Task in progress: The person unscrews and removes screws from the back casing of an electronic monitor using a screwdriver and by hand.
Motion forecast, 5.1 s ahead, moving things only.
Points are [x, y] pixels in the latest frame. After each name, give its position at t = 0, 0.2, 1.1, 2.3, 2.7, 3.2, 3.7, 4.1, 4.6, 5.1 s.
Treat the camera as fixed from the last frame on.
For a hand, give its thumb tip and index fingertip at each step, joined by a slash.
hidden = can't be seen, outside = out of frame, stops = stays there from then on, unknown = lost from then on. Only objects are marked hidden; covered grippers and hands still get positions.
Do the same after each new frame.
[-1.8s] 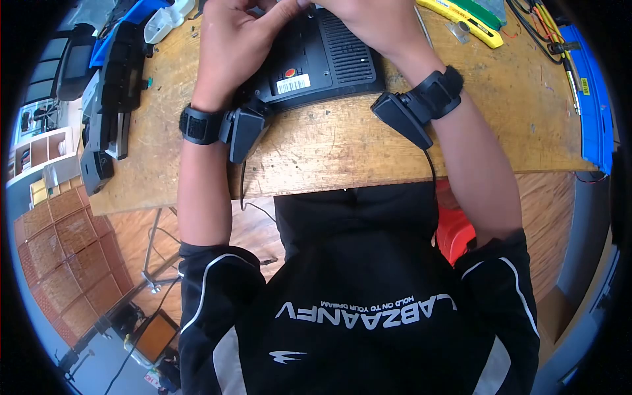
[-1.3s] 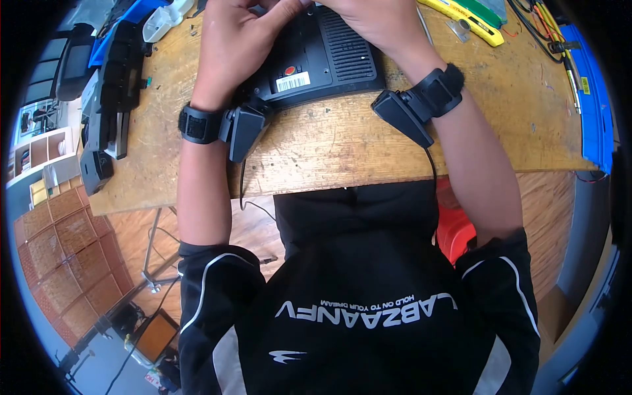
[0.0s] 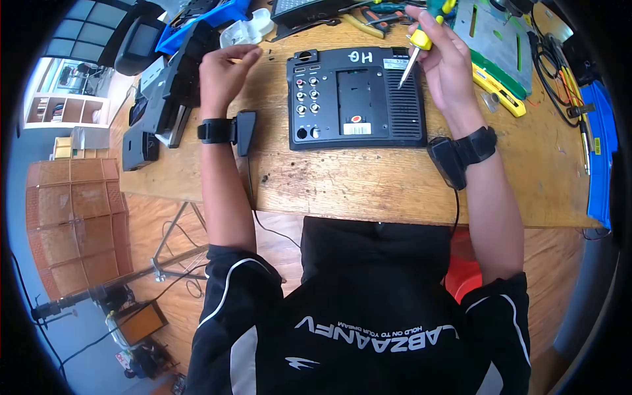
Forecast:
green and yellow screwdriver: [424, 37] [429, 34] [393, 46] [409, 32] stops
left hand: [257, 49]/[252, 47] [273, 62]/[268, 55] [279, 61]/[275, 59] [330, 120]/[329, 112] [330, 116]/[327, 112] [335, 124]/[332, 116] [334, 123]/[343, 109] [347, 128]/[354, 111] [344, 134]/[346, 116] [351, 139]/[344, 112]
right hand: [426, 20]/[409, 15] [435, 18]/[414, 10] [368, 59]/[374, 41] [394, 30]/[400, 31] stops

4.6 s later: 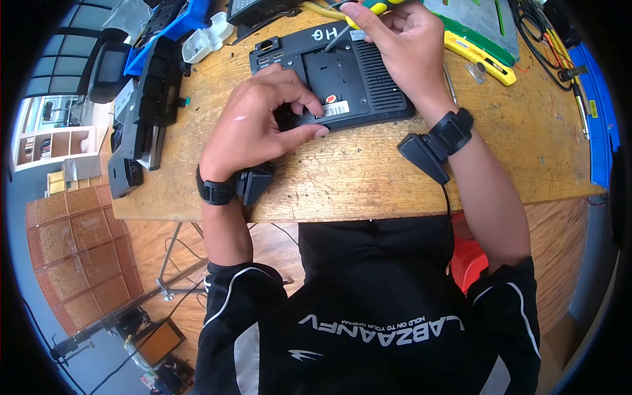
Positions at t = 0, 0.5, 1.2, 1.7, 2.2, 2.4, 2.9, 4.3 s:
left hand: [315, 132]/[313, 111] [323, 135]/[311, 107] [316, 118]/[305, 110] [287, 107]/[283, 99] [293, 122]/[295, 107] [278, 89]/[277, 78] [258, 71]/[256, 56] [279, 94]/[279, 86]

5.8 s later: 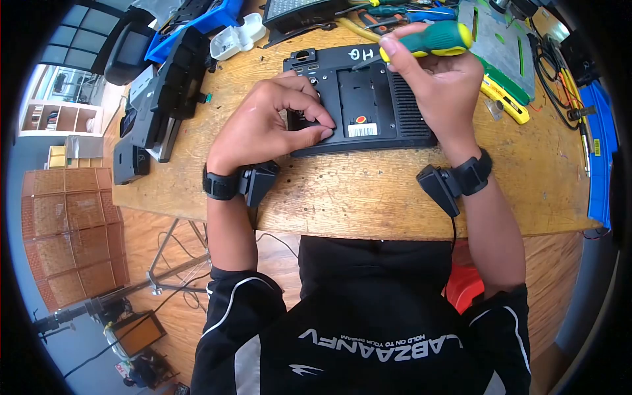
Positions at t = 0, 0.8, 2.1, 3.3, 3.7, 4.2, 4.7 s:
green and yellow screwdriver: [412, 45] [422, 39] [383, 64] [335, 80] [325, 84] [328, 85] [321, 83]
left hand: [321, 137]/[329, 122] [319, 136]/[329, 123] [329, 108]/[328, 84] [324, 127]/[324, 117] [323, 126]/[324, 122] [329, 128]/[308, 127] [325, 127]/[310, 122]
right hand: [385, 47]/[389, 34] [406, 31]/[403, 25] [359, 68]/[363, 52] [325, 112]/[330, 74] [301, 89]/[319, 66] [323, 116]/[313, 84] [325, 115]/[318, 85]

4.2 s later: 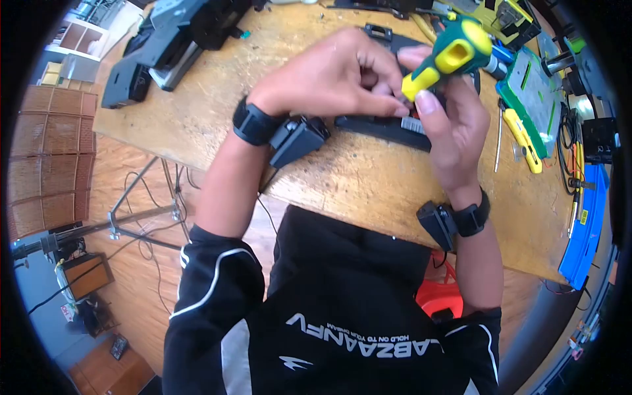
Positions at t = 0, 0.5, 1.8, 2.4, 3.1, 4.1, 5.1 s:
green and yellow screwdriver: [428, 73] [418, 67] [422, 64] [430, 75] [527, 75] [509, 69] hidden
left hand: [400, 112]/[377, 102] [397, 109]/[382, 98] [396, 110]/[372, 97] [402, 112]/[374, 99] [311, 7]/[307, 5] [443, 109]/[443, 100] [437, 129]/[439, 120]
right hand: [412, 99]/[408, 64] [412, 98]/[411, 67] [408, 97]/[410, 65] [406, 94]/[413, 71] [533, 77]/[516, 63] [513, 69]/[500, 67] [508, 65]/[497, 61]

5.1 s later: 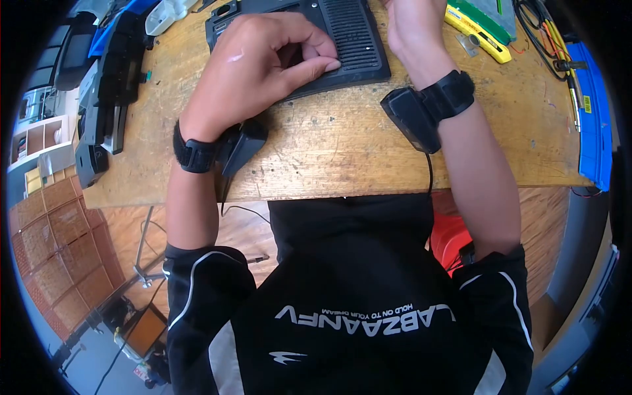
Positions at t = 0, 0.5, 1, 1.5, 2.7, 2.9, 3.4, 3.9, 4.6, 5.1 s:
left hand: [325, 63]/[325, 52] [330, 64]/[332, 52] [323, 62]/[323, 53] [319, 59]/[326, 49] [310, 42]/[316, 29] [318, 44]/[316, 29] [330, 46]/[321, 36] [334, 44]/[323, 33] [333, 46]/[327, 29] [333, 46]/[326, 29]
right hand: outside outside outside outside [314, 3]/outside [315, 4]/outside [330, 16]/outside [323, 9]/outside outside outside

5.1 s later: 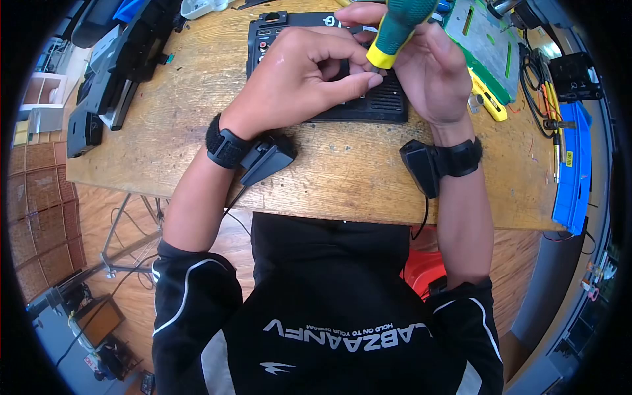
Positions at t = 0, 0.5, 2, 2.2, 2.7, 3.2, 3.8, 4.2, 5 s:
green and yellow screwdriver: [390, 38] [387, 37] [388, 45] [383, 39] [373, 44] [367, 44] [396, 39] [383, 39] [379, 35]
left hand: [373, 87]/[370, 69] [376, 88]/[356, 81] [378, 93]/[356, 75] [374, 92]/[358, 75] [370, 96]/[349, 76] [364, 94]/[348, 78] [372, 86]/[362, 73] [371, 90]/[349, 80] [367, 89]/[354, 70]
right hand: [405, 57]/[357, 12] [399, 40]/[361, 19] [385, 60]/[372, 10] [374, 59]/[365, 19] [376, 62]/[360, 22] [377, 73]/[362, 22] [384, 67]/[356, 17] [382, 68]/[358, 16] [374, 58]/[361, 23]

